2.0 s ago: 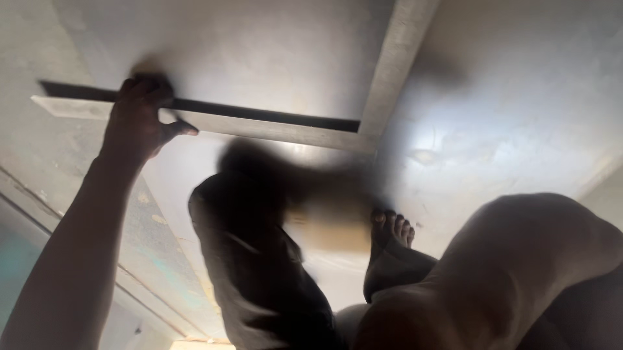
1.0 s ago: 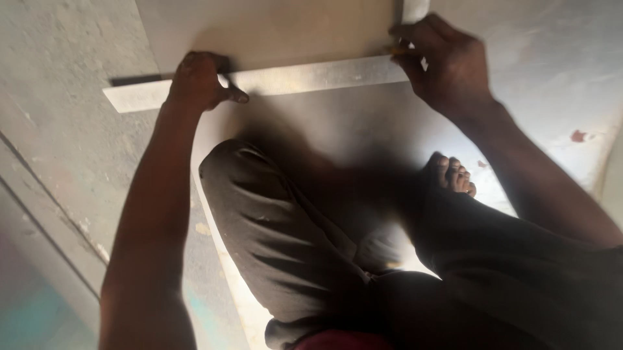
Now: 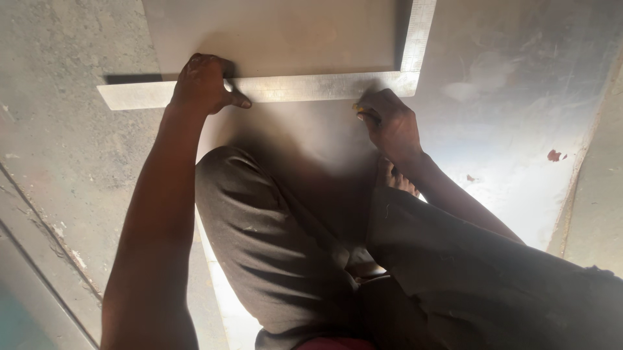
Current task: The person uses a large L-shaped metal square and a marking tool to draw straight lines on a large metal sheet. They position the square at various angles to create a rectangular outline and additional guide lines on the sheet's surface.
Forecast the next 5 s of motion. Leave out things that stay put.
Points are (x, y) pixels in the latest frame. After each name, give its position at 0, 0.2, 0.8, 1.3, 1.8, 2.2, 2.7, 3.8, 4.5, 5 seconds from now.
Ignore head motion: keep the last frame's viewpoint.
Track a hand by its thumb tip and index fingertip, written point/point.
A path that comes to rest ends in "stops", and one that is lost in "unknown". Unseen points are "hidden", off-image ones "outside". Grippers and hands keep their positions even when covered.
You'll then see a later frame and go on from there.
small yellow marking tool: (361, 111) (356, 102) (351, 99) (354, 103) (354, 116) (354, 126) (346, 101) (345, 104) (346, 114) hidden
left hand: (248, 108)/(223, 74) (248, 107)/(223, 73) (246, 106)/(218, 71) (249, 107)/(221, 71) (250, 110)/(228, 77) (251, 108)/(222, 76) (251, 106)/(222, 73) (251, 106)/(224, 72) (252, 108)/(225, 75) (250, 108)/(234, 88)
right hand: (362, 113)/(362, 104) (358, 108)/(360, 99) (359, 107)/(355, 105) (355, 109)/(357, 98) (364, 127)/(374, 125) (355, 130)/(354, 122) (347, 109)/(346, 100) (345, 109)/(347, 99) (354, 123)/(350, 116) (357, 123)/(354, 116)

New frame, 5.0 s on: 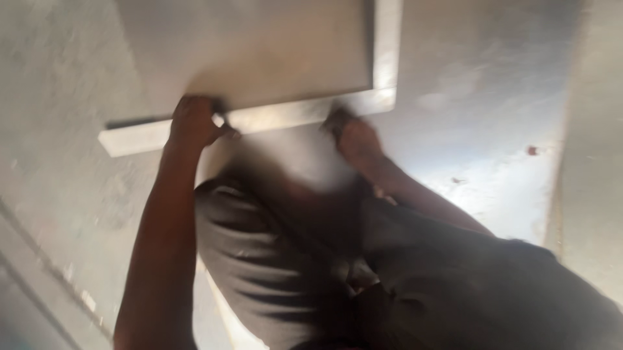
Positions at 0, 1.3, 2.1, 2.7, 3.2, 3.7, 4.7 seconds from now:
L-shaped metal square: (297, 113) outside (377, 21) (386, 12) (392, 13) (390, 16) (388, 17)
left hand: (239, 137)/(223, 120) (391, 65)/(350, 68) (389, 18)/outside (398, 18)/outside (397, 19)/outside (397, 19)/outside (392, 14)/outside
right hand: (340, 140)/(337, 135) (396, 153)/(412, 126) (384, 152)/(405, 125) (384, 153)/(411, 129) (388, 154)/(413, 127) (433, 111)/(439, 92) unknown

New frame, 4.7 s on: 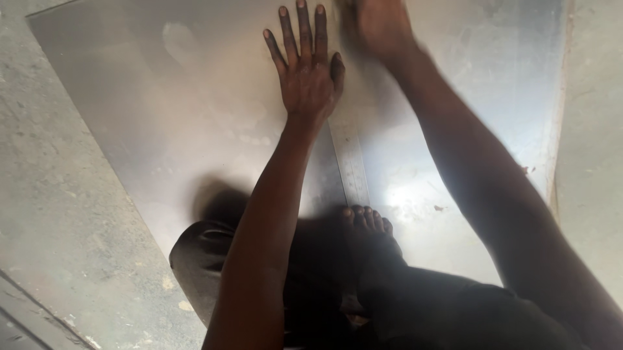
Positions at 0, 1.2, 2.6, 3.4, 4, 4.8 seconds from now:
L-shaped metal square: (332, 60) (268, 96) (275, 90) (274, 87) (273, 85) (261, 96)
small yellow marking tool: hidden hidden hidden (329, 85) (318, 144) (305, 205)
left hand: (337, 53)/(317, 7) (284, 89)/(241, 48) (287, 85)/(250, 45) (287, 88)/(253, 41) (285, 85)/(253, 39) (276, 89)/(236, 47)

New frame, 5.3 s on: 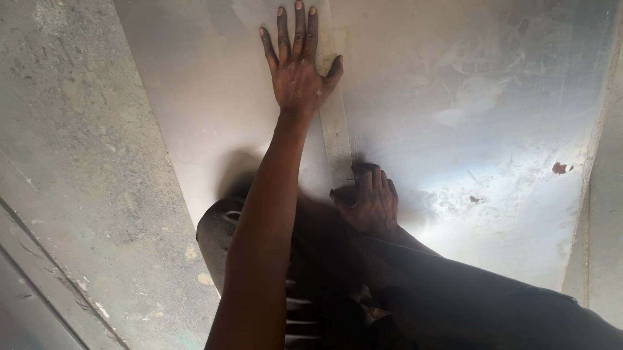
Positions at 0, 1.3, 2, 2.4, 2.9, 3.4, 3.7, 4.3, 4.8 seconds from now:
L-shaped metal square: (326, 58) (331, 59) (330, 58) (327, 58) (327, 45) (324, 56) stops
small yellow marking tool: (352, 179) hidden hidden outside (348, 65) (345, 173) (347, 175) (345, 175) (343, 76)
right hand: (334, 197)/(358, 168) (333, 197)/(358, 167) (370, 156)/(368, 141) outside (368, 163)/(368, 154) (327, 199)/(351, 167) (328, 198)/(349, 165) (327, 198)/(348, 168) (357, 169)/(354, 151)

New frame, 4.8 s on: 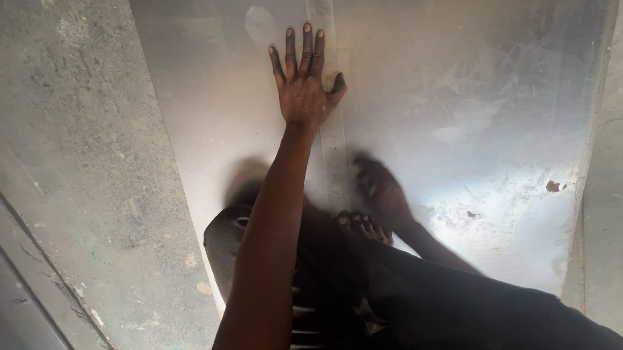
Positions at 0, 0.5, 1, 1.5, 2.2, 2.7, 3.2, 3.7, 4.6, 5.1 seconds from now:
L-shaped metal square: (330, 76) (327, 66) (329, 68) (319, 81) (323, 80) (325, 81) (325, 82) (327, 81) (326, 75) (316, 82)
small yellow marking tool: (347, 93) outside (342, 92) (337, 190) (341, 189) (342, 189) (342, 190) (380, 63) (350, 152) (336, 194)
right hand: (359, 182)/(356, 164) outside (361, 195)/(360, 177) (320, 215)/(341, 185) (323, 212)/(342, 185) (324, 210)/(343, 183) (325, 210)/(343, 184) (386, 68)/(382, 58) (365, 211)/(361, 188) (319, 217)/(338, 188)

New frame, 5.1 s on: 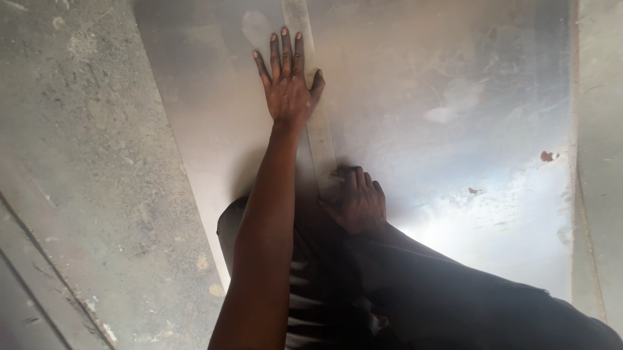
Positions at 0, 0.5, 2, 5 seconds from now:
left hand: (319, 71)/(297, 32) (321, 74)/(298, 33) (321, 75)/(300, 33) (261, 87)/(252, 47)
right hand: (323, 203)/(339, 173) (323, 198)/(341, 169) (320, 199)/(340, 169) (430, 33)/(444, 25)

